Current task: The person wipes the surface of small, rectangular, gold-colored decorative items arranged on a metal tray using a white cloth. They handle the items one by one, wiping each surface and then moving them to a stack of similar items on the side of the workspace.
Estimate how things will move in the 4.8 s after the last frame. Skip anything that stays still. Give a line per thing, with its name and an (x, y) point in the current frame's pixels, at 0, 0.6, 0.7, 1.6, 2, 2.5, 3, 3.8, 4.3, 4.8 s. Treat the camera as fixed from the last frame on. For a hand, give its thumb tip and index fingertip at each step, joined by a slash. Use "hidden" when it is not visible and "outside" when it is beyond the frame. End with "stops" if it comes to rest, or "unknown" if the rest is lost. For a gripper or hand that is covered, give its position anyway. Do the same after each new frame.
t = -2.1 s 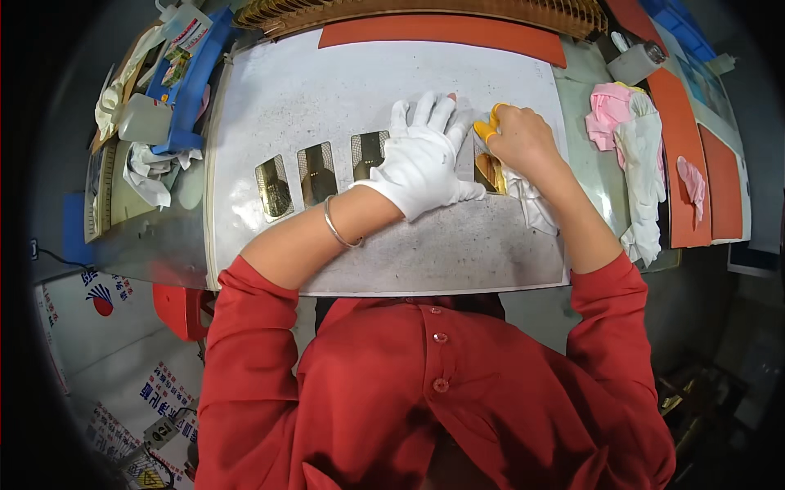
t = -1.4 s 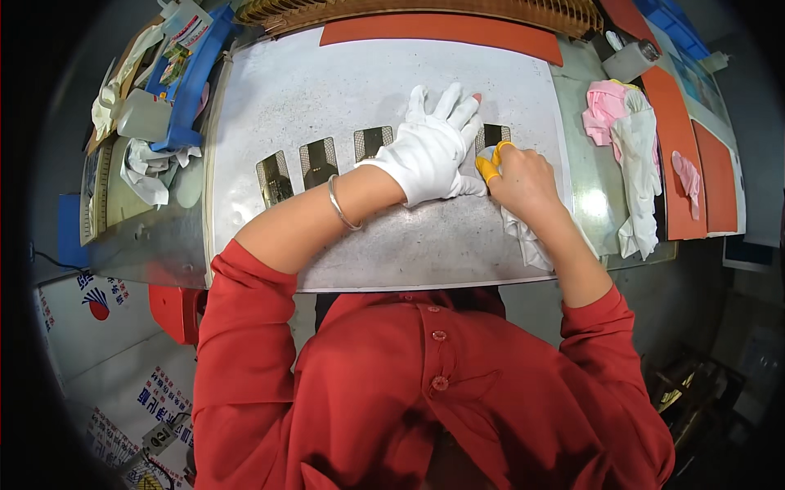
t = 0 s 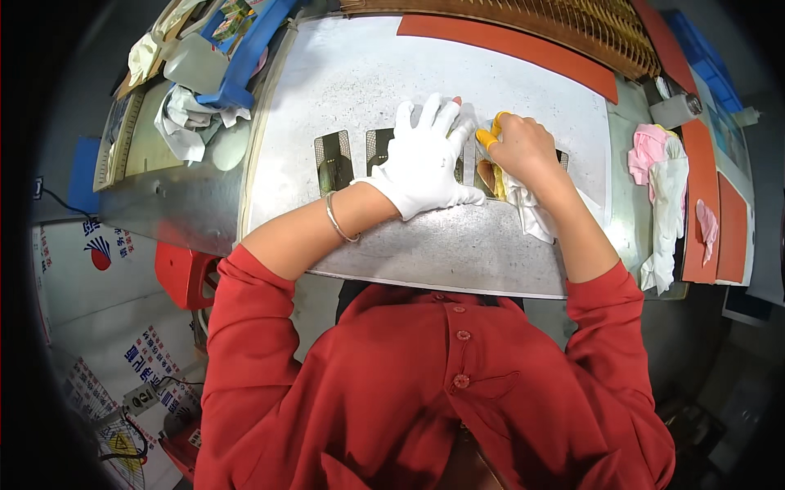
white cloth: (531, 211) (524, 248) (524, 255) (501, 204) (499, 208) (491, 243) (496, 279) (450, 204) (451, 248) (456, 266)
blue-white round scraper disc: (485, 135) (485, 168) (485, 175) (447, 132) (442, 134) (443, 166) (442, 213) (383, 133) (383, 174) (382, 201)
left hand: (473, 191)/(469, 119) (478, 196)/(479, 127) (479, 203)/(479, 128) (429, 189)/(419, 116) (434, 187)/(427, 116) (434, 195)/(432, 119) (409, 205)/(416, 116) (379, 191)/(367, 124) (377, 202)/(372, 125) (346, 195)/(327, 117)
right hand: (493, 142)/(503, 138) (485, 177)/(502, 177) (488, 185)/(503, 184) (452, 132)/(465, 125) (452, 140)/(461, 137) (445, 173)/(463, 172) (445, 219)/(462, 214) (398, 144)/(403, 140) (387, 183)/(403, 181) (384, 206)/(404, 197)

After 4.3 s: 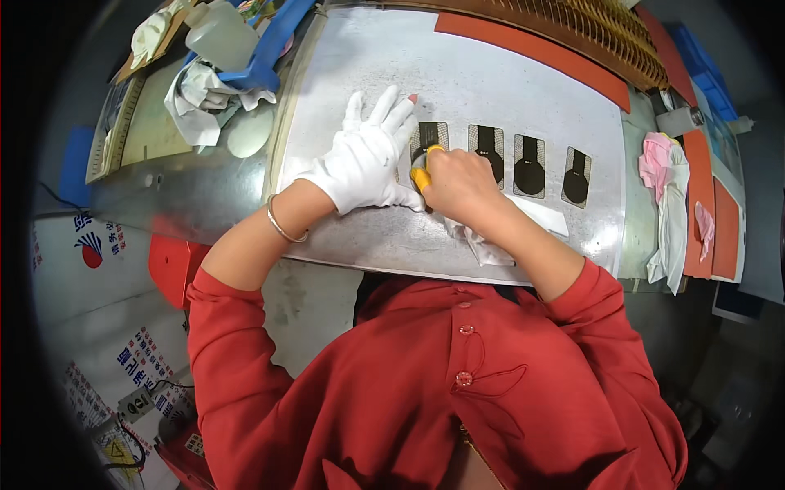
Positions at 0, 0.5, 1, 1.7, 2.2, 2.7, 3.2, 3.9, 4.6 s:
gold rectangular plate: (577, 176) (577, 176) (577, 176) (577, 176) (577, 176) (574, 203) (572, 179) stops
gold rectangular plate: (529, 167) (529, 167) (529, 167) (529, 167) (529, 167) (529, 167) (553, 178) (543, 188) (533, 170)
gold rectangular plate: (487, 153) (487, 153) (487, 153) (487, 153) (487, 153) (487, 153) (487, 153) (479, 156) (471, 159)
white cloth: (487, 243) (500, 257) (444, 188) (489, 230) (609, 285) (605, 284) (603, 286) (627, 261) (644, 246)
blue-white round scraper disc: (420, 168) (422, 195) (367, 130) (544, 188) (637, 237) (639, 238) (635, 238) (634, 187) (637, 197)
small pink cloth: (705, 228) (705, 228) (705, 228) (705, 228) (705, 228) (705, 228) (705, 228) (705, 228) (696, 213)
left hand: (414, 195)/(411, 118) (381, 187)/(364, 106) (369, 184)/(345, 118) (354, 214)/(359, 111) (556, 213)/(588, 140) (565, 212)/(585, 180) (553, 213)/(583, 155) (541, 198)/(563, 157) (458, 193)/(483, 119)
right hand: (424, 177)/(439, 176) (427, 199)/(445, 191) (374, 134)/(388, 129) (372, 208)/(382, 202) (640, 228)/(633, 223) (642, 231)/(636, 229) (637, 232)/(631, 229) (633, 207)/(635, 193) (697, 202)/(701, 204)

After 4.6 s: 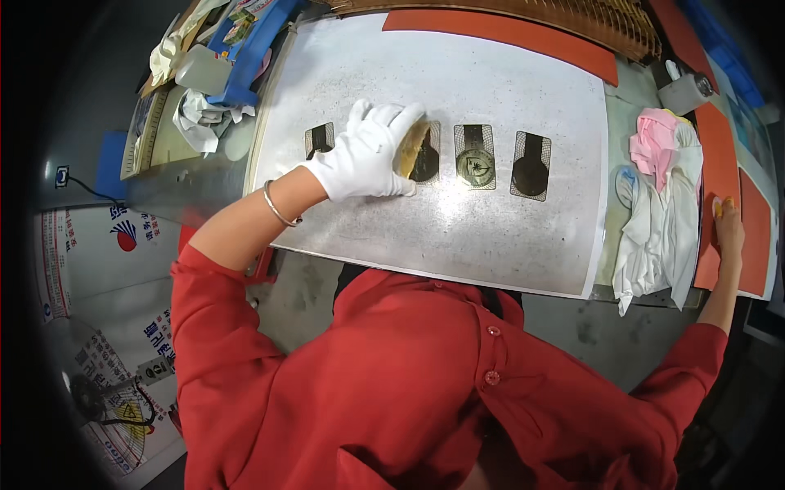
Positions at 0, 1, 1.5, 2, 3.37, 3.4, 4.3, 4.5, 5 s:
gold rectangular plate: (415, 149) (432, 158) (426, 158) (425, 143) stops
gold rectangular plate: (366, 134) (366, 134) (366, 134) (372, 164) (377, 146) stops
gold rectangular plate: (319, 141) (319, 141) (319, 141) (319, 141) (334, 179) (334, 179) (323, 160) stops
small pink cloth: (719, 214) (721, 235) (716, 233) (719, 231) stops
left hand: (405, 184)/(423, 108) (421, 177)/(450, 113) (428, 176)/(436, 121) (373, 190)/(392, 121) (328, 190)/(329, 152) (328, 188)/(326, 150) (299, 125)/(325, 113) (300, 127)/(324, 118) (293, 130)/(323, 117)
right hand: (720, 201)/(727, 204) (734, 216)/(736, 215) (728, 221)/(727, 219) (730, 221)/(731, 220) stops

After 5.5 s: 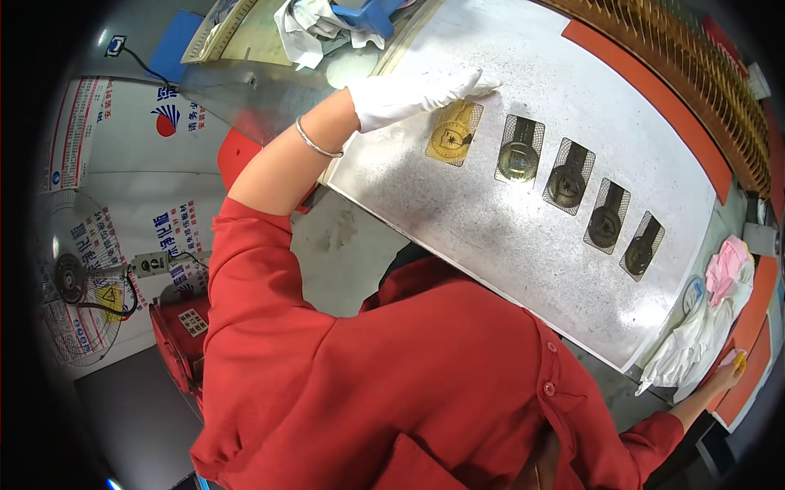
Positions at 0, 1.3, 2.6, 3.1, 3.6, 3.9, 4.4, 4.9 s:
small pink cloth: (731, 359) (730, 356) (730, 354) (732, 386) (685, 327) (701, 323) outside outside
left hand: (472, 88)/(480, 92) (599, 159)/(581, 119) (655, 193)/(645, 163) (695, 209)/(699, 144) (722, 327)/(714, 303) (755, 276)/(721, 315) (730, 174)/(699, 177) (624, 167)/(601, 156)
right hand: (742, 356)/(743, 354) (743, 351)/(741, 349) (740, 350)/(740, 347) (749, 382)/(754, 365) (710, 310)/(720, 295) (721, 293)/(732, 287) unknown

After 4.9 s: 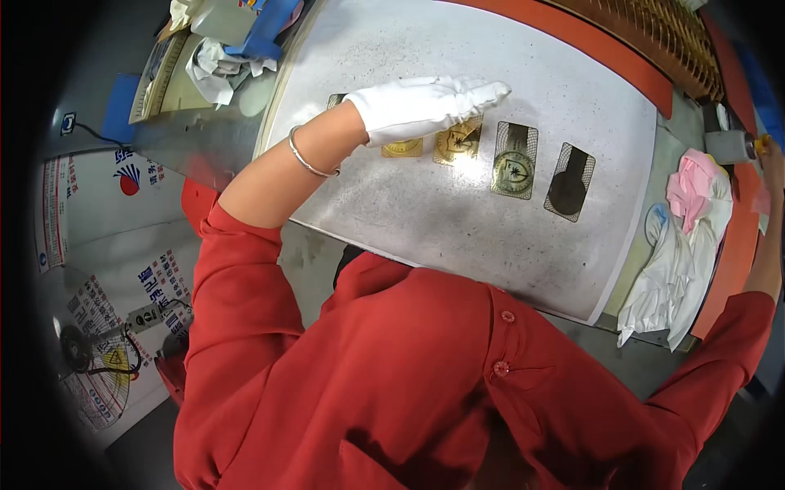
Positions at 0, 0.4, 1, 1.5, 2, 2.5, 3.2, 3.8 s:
small pink cloth: (761, 148) (701, 143) (572, 182) (566, 182) (568, 179) (501, 182) (496, 178) (576, 182)
left hand: (492, 100)/(492, 101) (461, 106)/(480, 87) (451, 125)/(472, 98) (442, 130)/(466, 99) (448, 126)/(466, 99) (485, 107)/(485, 91) (497, 139)/(500, 91) (452, 163)/(467, 90)
right hand: (762, 140)/(765, 132) (697, 136)/(694, 126) (471, 152)/(477, 147) (472, 152)/(473, 149) (471, 155)/(476, 154) (500, 190)/(510, 183) (503, 181)/(507, 174) (498, 199)/(507, 198)

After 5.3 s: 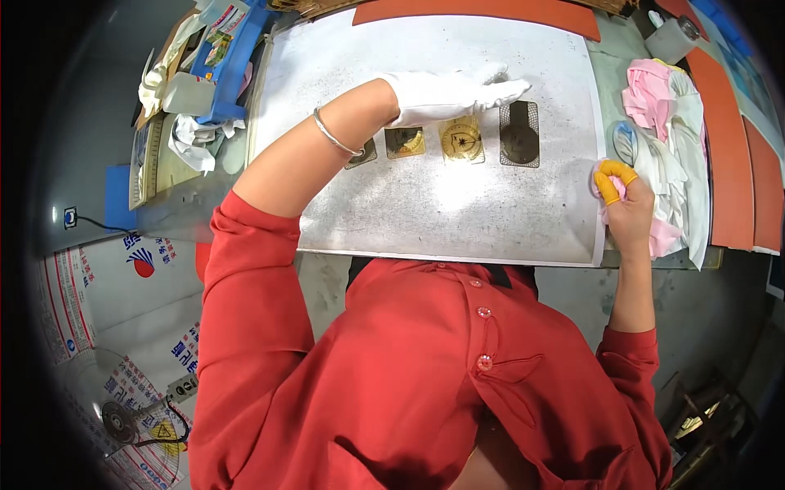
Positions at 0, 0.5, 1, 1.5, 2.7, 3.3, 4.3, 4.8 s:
small pink cloth: (656, 233) (654, 233) (656, 235) (658, 234) (625, 214) (624, 208) (595, 218) (621, 205)
left hand: (505, 96)/(500, 80) (584, 101)/(567, 87) (604, 112)/(581, 91) (612, 124)/(582, 87) (495, 143)/(504, 90) (499, 138)/(499, 84) (596, 114)/(561, 85) (495, 132)/(505, 89)
right hand: (598, 176)/(601, 168) (593, 175)/(597, 168) (594, 176)/(599, 169) (595, 173)/(598, 165) (534, 164)/(530, 156) (530, 160)/(535, 159) (587, 194)/(587, 190) (534, 157)/(532, 155)

